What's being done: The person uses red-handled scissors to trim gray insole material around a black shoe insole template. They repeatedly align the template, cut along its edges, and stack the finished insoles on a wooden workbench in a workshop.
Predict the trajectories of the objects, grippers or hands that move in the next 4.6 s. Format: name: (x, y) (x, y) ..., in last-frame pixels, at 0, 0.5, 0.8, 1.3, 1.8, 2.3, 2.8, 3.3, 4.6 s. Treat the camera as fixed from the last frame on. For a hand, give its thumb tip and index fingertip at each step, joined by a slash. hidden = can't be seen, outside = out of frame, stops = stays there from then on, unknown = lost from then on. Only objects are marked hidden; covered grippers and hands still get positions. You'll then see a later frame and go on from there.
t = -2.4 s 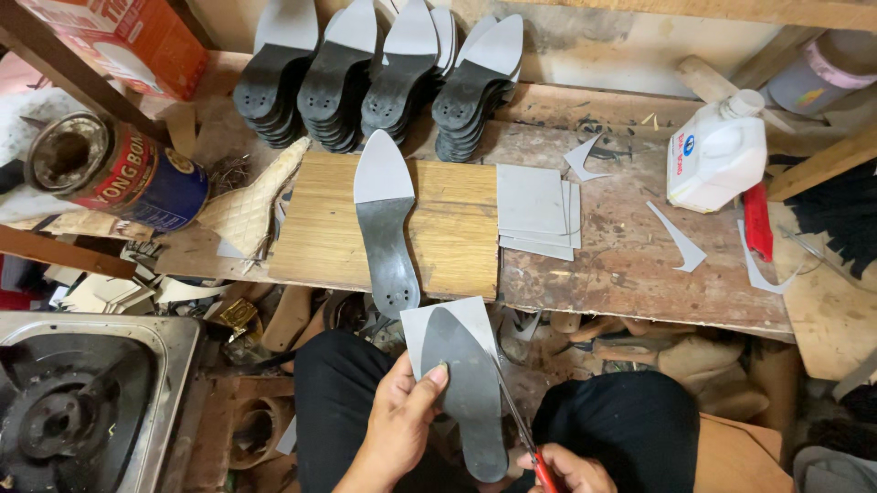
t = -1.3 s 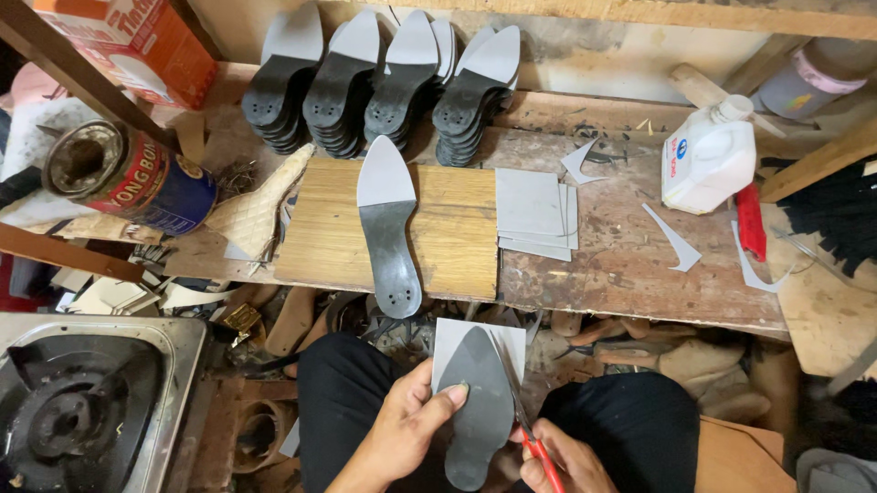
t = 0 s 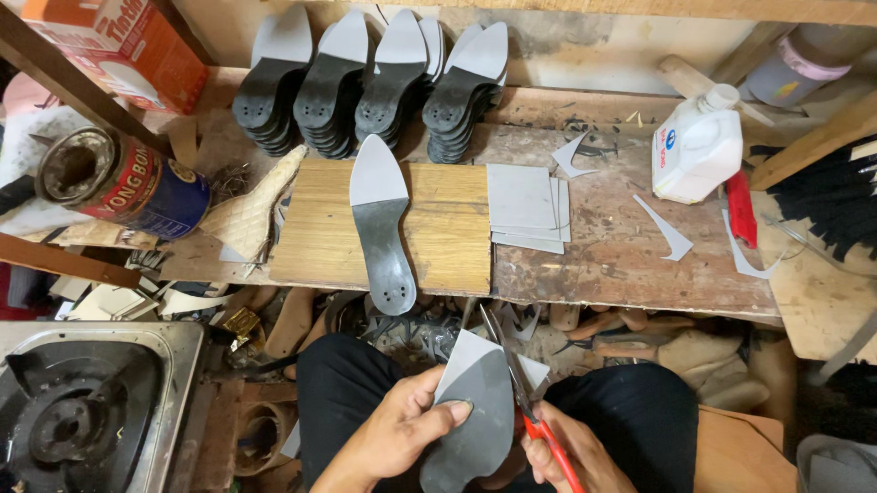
red-handled scissors: (529, 414) (532, 411) (539, 414) (549, 424) (555, 446) (549, 388) (534, 395) (527, 401) (538, 424)
black insole with gray toe piece: (473, 418) (472, 418) (462, 418) (453, 417) (444, 423) (447, 310) (414, 293) (415, 299) (426, 326)
left hand: (463, 409)/(483, 385) (465, 414)/(485, 389) (455, 412)/(476, 386) (448, 411)/(468, 376) (441, 418)/(464, 352) (445, 303)/(446, 239) (431, 314)/(434, 292) (440, 331)/(441, 304) (440, 371)/(446, 341)
right hand: (532, 441)/(527, 445) (544, 428)/(534, 444) (551, 434)/(544, 447) (567, 477)/(557, 458) (577, 492)/(569, 473) (560, 423)/(554, 423) (537, 424)/(528, 422) (527, 439)/(524, 429) (559, 475)/(547, 461)

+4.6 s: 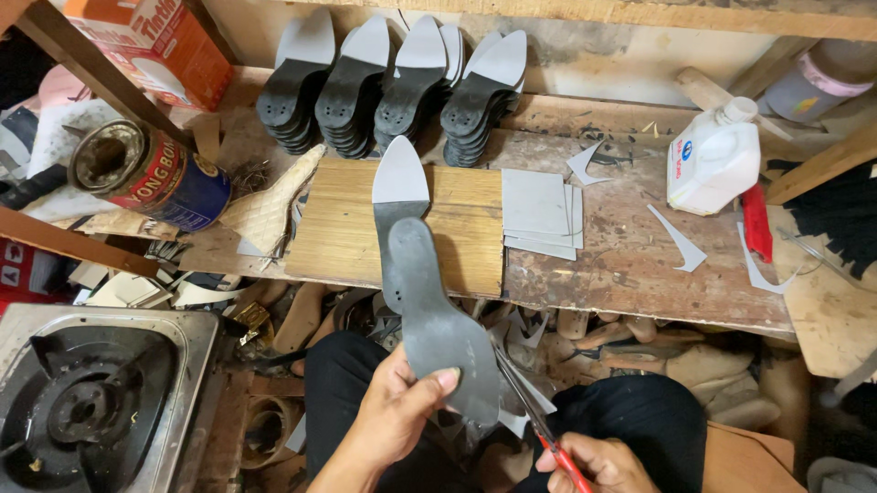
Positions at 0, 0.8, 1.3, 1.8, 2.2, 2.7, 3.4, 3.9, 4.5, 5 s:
red-handled scissors: (543, 430) (525, 422) (528, 430) (526, 429) (550, 421) (573, 433) (656, 239) stops
black insole with gray toe piece: (436, 326) (411, 315) (413, 314) (416, 312) (390, 301) (399, 413) (491, 425) (500, 387) (406, 206) (394, 208)
left hand: (449, 371)/(454, 342) (428, 345)/(432, 316) (427, 347)/(434, 321) (433, 345)/(440, 322) (426, 348)/(426, 318) (444, 395)/(446, 393) (502, 437)/(508, 407) (475, 437)/(471, 369) (421, 254)/(372, 221) (429, 266)/(389, 228)
right hand: (562, 482)/(551, 468) (515, 477)/(520, 426) (528, 478)/(532, 445) (528, 472)/(534, 435) (552, 464)/(549, 440) (595, 423)/(571, 421) (542, 361)/(535, 361) (580, 314)/(565, 323) (559, 269)/(556, 257) (553, 273)/(551, 260)

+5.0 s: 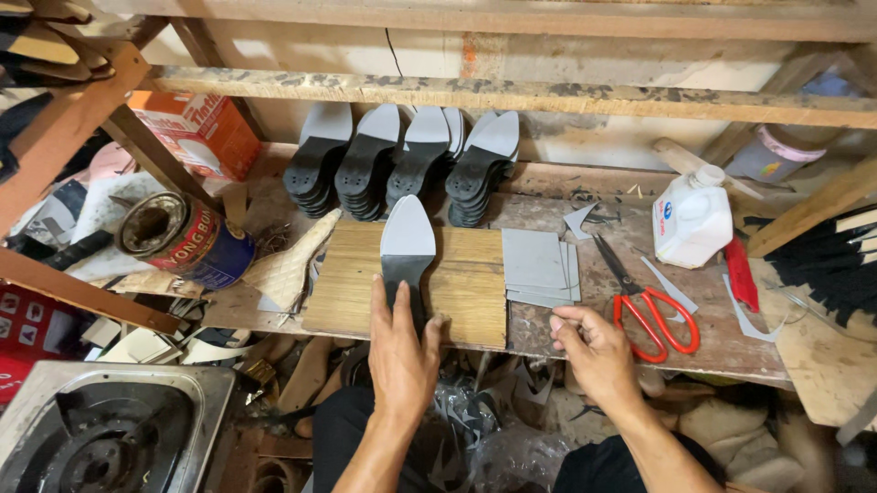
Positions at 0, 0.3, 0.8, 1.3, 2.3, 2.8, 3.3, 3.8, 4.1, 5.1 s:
black pointed insole: hidden hidden outside outside (502, 421) (459, 418) (460, 423) (475, 429) (480, 433) (489, 474)
square gray sheet: (533, 259) (533, 259) (533, 259) (533, 259) (533, 259) (531, 258) (553, 230) (590, 293) (576, 326) (529, 400)
left hand: (436, 320)/(399, 283) (437, 305)/(395, 271) (377, 270)/(370, 254) (380, 258)/(374, 242) (489, 468)/(499, 418) (450, 446)/(467, 407) (454, 428)/(469, 409) (469, 421)/(483, 408) (474, 429)/(483, 413) (492, 449)/(502, 436)
right hand: (555, 325)/(553, 313) (557, 326)/(552, 315) (493, 16)/outside outside (535, 335)/(534, 340) (532, 279)/(543, 253) (581, 244)/(572, 231) (612, 327)/(614, 312) (623, 352)/(612, 328) (562, 383)/(546, 371)

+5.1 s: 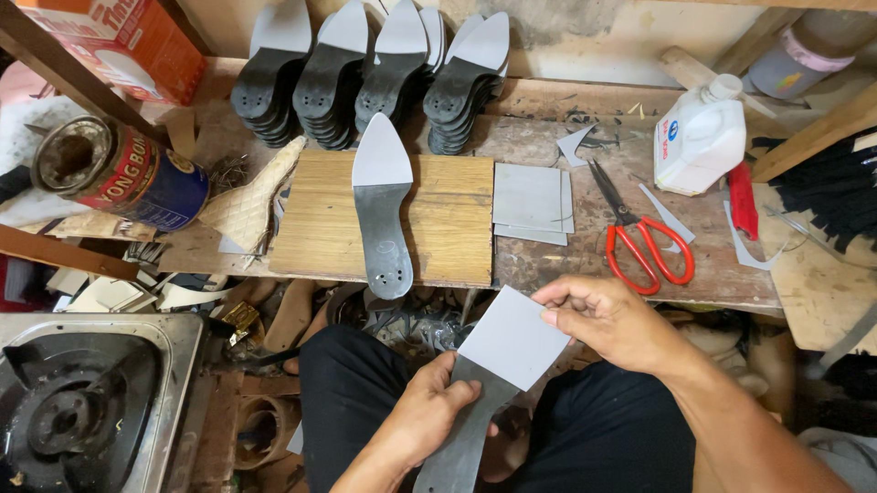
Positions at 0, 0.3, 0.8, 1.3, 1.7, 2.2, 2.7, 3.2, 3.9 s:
black pointed insole: (473, 408) (474, 410) (474, 412) (475, 411) (476, 411) (482, 415) (483, 413) (490, 416) (513, 489)
square gray sheet: (514, 337) (513, 339) (512, 341) (514, 341) (512, 342) (516, 350) (512, 349) (510, 357) (530, 443)
left hand: (476, 384)/(486, 371) (480, 383)/(488, 374) (480, 376)/(490, 372) (481, 379)/(489, 375) (479, 367)/(482, 380) (480, 373)/(474, 394) (478, 375)/(480, 395) (478, 381)/(484, 390) (496, 441)/(507, 443)
right hand: (547, 318)/(532, 307) (547, 318)/(533, 305) (546, 321)/(532, 308) (547, 322)/(534, 309) (547, 326)/(538, 312) (537, 342)/(531, 323) (540, 330)/(535, 314) (526, 362)/(520, 347) (541, 441)/(527, 423)

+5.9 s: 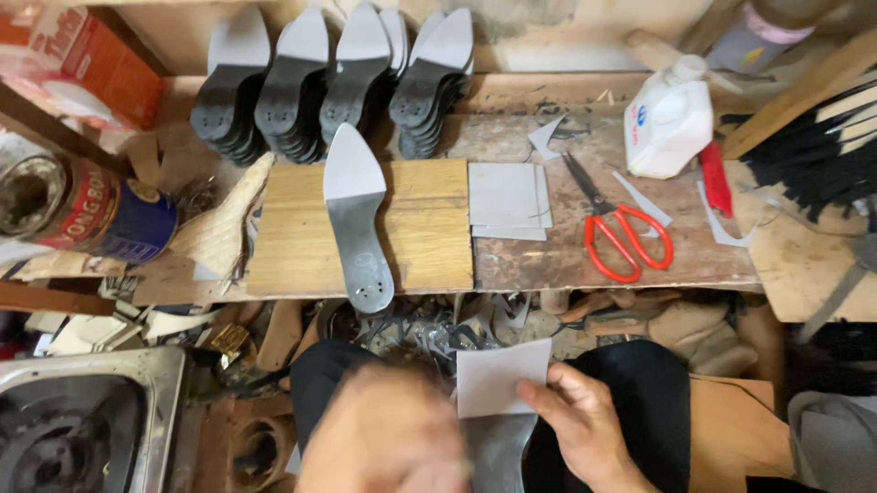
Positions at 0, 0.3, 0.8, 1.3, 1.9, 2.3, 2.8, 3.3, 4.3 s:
red-handled scissors: (603, 208) (603, 208) (603, 208) (603, 208) (596, 206) (597, 222) (547, 328) (535, 366) (537, 370)
black pointed insole: (499, 435) (486, 395) (473, 355) (500, 346) (475, 323) (463, 314) (465, 306) (477, 321) (474, 341)
square gray sheet: (503, 378) (487, 331) (457, 284) (461, 255) (435, 260) (427, 254) (429, 242) (438, 250) (461, 270)
pointed gray offcut scrap: (544, 137) (544, 137) (544, 137) (544, 137) (544, 137) (534, 200) stops
left hand: (460, 433)/(421, 363) (465, 328)/(477, 319) (437, 283)/(451, 290) (446, 284)/(475, 277) (453, 297)/(456, 276) (442, 289)/(448, 275) (442, 282)/(442, 262) (449, 289)/(452, 272) (463, 309)/(466, 290)
right hand: (524, 387)/(517, 386) (512, 356)/(507, 347) (503, 343)/(510, 300) (557, 409)/(490, 375) (610, 256)/(625, 226) (612, 290)/(606, 258) (544, 360)/(537, 351) (535, 388)/(524, 367) (540, 399)/(529, 384)

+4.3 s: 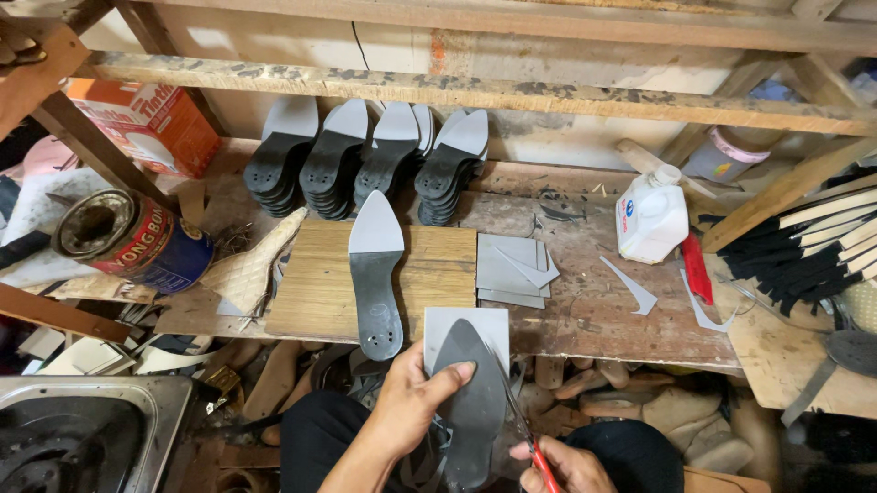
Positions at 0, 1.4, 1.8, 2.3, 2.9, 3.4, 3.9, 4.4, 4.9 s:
red-handled scissors: (530, 441) (525, 425) (526, 422) (545, 434) (561, 412) (613, 443) (536, 424) (528, 430) (536, 439)
black pointed insole: (473, 400) (476, 424) (471, 434) (455, 441) (482, 376) (468, 375) (423, 331) (420, 340) (427, 336)
square gray sheet: (466, 329) (483, 357) (479, 362) (476, 375) (490, 343) (567, 342) (502, 330) (499, 342) (510, 354)
left hand: (465, 367)/(468, 349) (480, 404)/(489, 373) (481, 413)/(493, 381) (470, 431)/(489, 403) (483, 451)/(497, 442) (487, 452)/(484, 369) (448, 369)/(440, 333) (440, 376)/(440, 347) (446, 374)/(454, 344)
right hand: (532, 475)/(521, 458) (532, 451)/(527, 461) (537, 448)/(532, 463) (549, 474)/(549, 476) (580, 445)/(566, 456) (615, 467)/(576, 472) (540, 465)/(517, 456) (533, 465)/(515, 455) (537, 483)/(526, 464)

